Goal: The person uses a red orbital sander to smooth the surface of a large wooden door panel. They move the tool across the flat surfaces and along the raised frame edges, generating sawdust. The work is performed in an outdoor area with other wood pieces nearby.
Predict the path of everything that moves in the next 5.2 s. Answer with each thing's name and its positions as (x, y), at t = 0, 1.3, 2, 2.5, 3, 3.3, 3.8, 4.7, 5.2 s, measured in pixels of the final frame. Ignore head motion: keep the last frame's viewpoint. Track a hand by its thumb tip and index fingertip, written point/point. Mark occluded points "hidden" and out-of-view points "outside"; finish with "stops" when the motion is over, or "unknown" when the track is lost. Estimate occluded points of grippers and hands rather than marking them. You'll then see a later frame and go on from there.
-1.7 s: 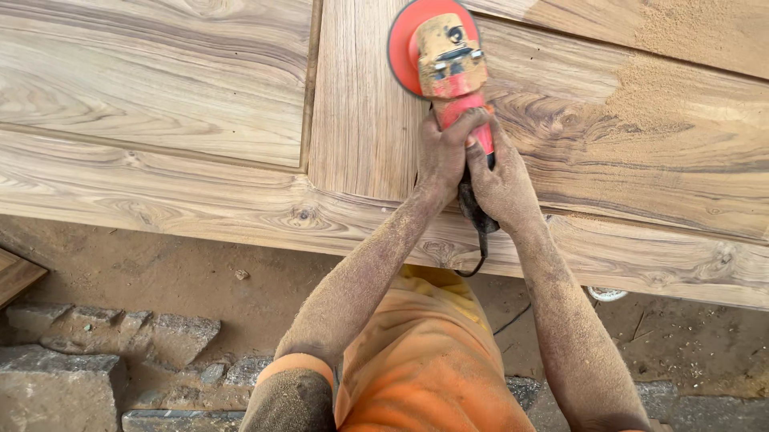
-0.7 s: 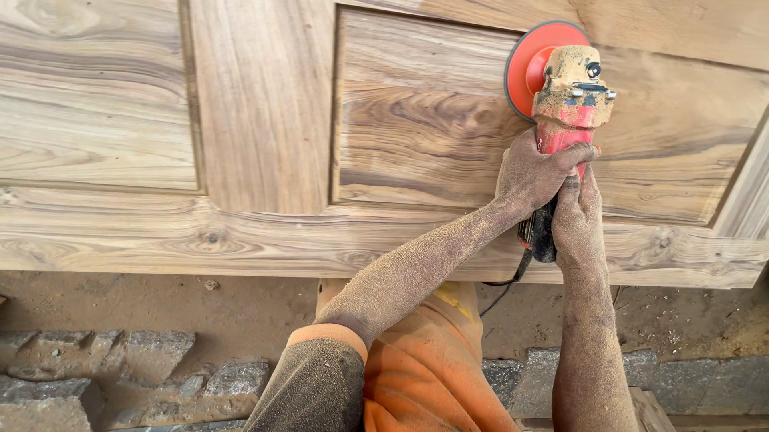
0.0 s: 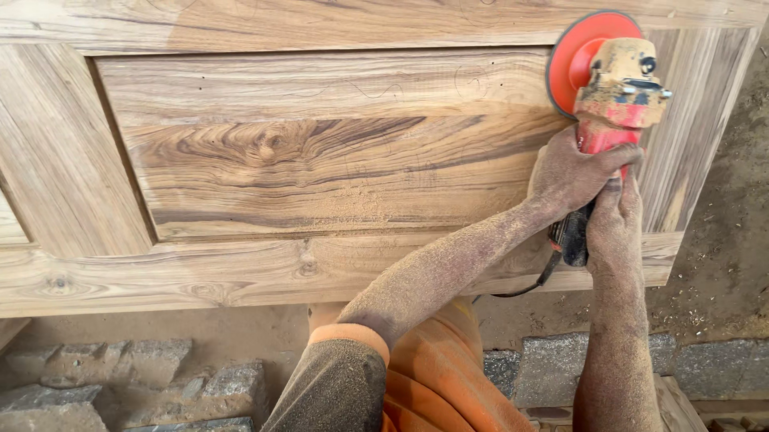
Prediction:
red disc sander: (615, 106) (222, 129) (487, 113) (617, 144) (404, 114) (253, 159) (453, 123) (285, 182) (442, 150)
left hand: (638, 155)/(612, 144) (261, 153)/(270, 143) (508, 151)/(498, 147) (632, 192)/(596, 180) (427, 150)/(426, 141) (292, 176)/(303, 170) (472, 164)/(471, 155) (323, 198)/(323, 184) (466, 188)/(463, 171)
right hand: (614, 172)/(610, 153) (260, 180)/(274, 139) (499, 172)/(497, 156) (617, 209)/(598, 191) (417, 170)/(418, 151) (286, 205)/(305, 156) (467, 185)/(472, 167) (321, 223)/(336, 174) (458, 208)/(467, 181)

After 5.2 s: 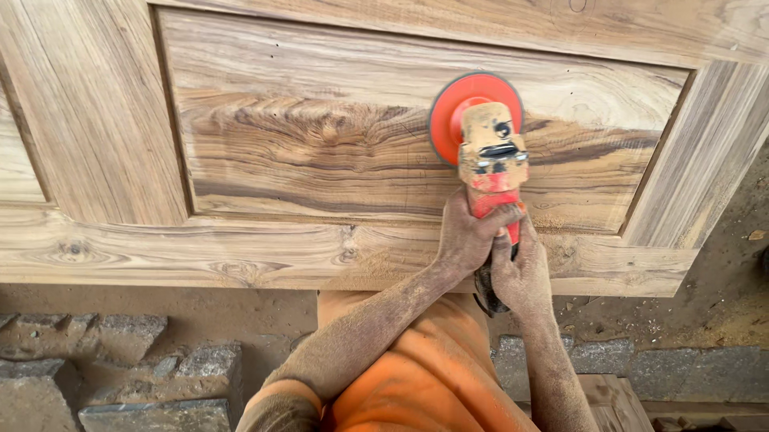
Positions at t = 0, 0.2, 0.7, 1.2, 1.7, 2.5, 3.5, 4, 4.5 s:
red disc sander: (491, 168) (539, 175) (654, 189) (498, 151) (275, 160) (307, 120) (512, 156) (648, 208) (503, 172)
left hand: (514, 211)/(507, 193) (556, 217)/(543, 200) (655, 233)/(635, 217) (517, 192)/(507, 180) (314, 185)/(311, 170) (334, 158)/(338, 140) (523, 203)/(515, 185) (654, 256)/(627, 239) (520, 218)/(504, 196)
right hand: (500, 229)/(509, 202) (539, 234)/(539, 214) (645, 246)/(635, 229) (506, 212)/(505, 191) (313, 218)/(329, 175) (330, 179)/(344, 157) (509, 215)/(510, 196) (635, 263)/(615, 242) (505, 228)/(499, 207)

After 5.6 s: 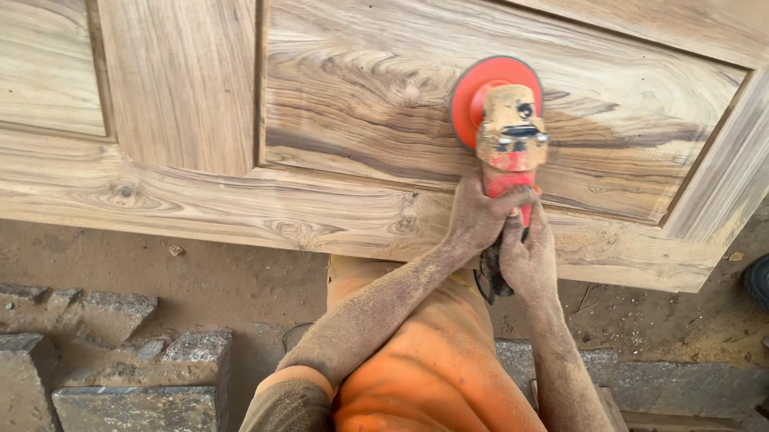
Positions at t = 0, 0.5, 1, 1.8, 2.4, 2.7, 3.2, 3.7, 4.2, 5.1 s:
red disc sander: (509, 148) (684, 225) (435, 117) (531, 149) (423, 144) (547, 168) (701, 206) (605, 192) (366, 129) (545, 155)
left hand: (530, 192)/(523, 179) (656, 263)/(630, 244) (455, 162)/(444, 147) (540, 194)/(525, 178) (448, 183)/(447, 172) (563, 207)/(555, 191) (714, 251)/(688, 232) (623, 233)/(607, 214) (396, 168)/(394, 154) (562, 202)/(553, 187)
right hand: (512, 207)/(523, 186) (667, 274)/(635, 252) (445, 179)/(442, 160) (523, 207)/(515, 191) (435, 199)/(453, 170) (545, 221)/(552, 204) (690, 257)/(683, 242) (588, 247)/(579, 228) (393, 192)/(403, 155) (544, 215)/(544, 196)

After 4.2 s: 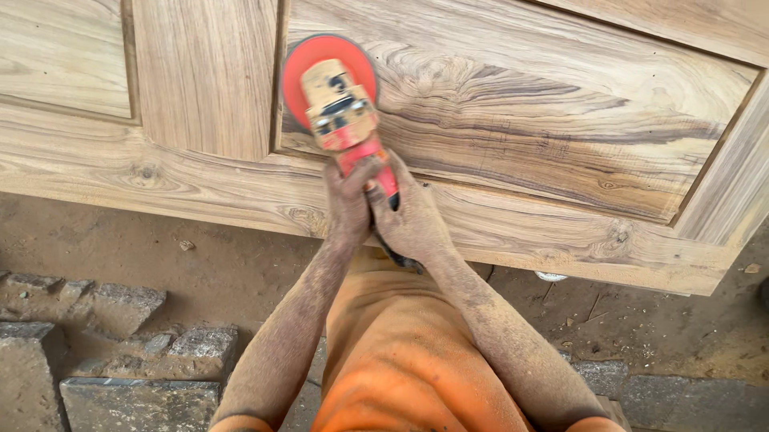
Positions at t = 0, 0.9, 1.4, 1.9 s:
red disc sander: (344, 122) (531, 147) (485, 165) (673, 220)
left hand: (374, 162)/(375, 148) (548, 196)/(540, 181) (506, 205)/(497, 188) (688, 266)/(666, 248)
right hand: (372, 187)/(385, 150) (531, 210)/(533, 190) (501, 227)/(514, 192) (663, 271)/(649, 254)

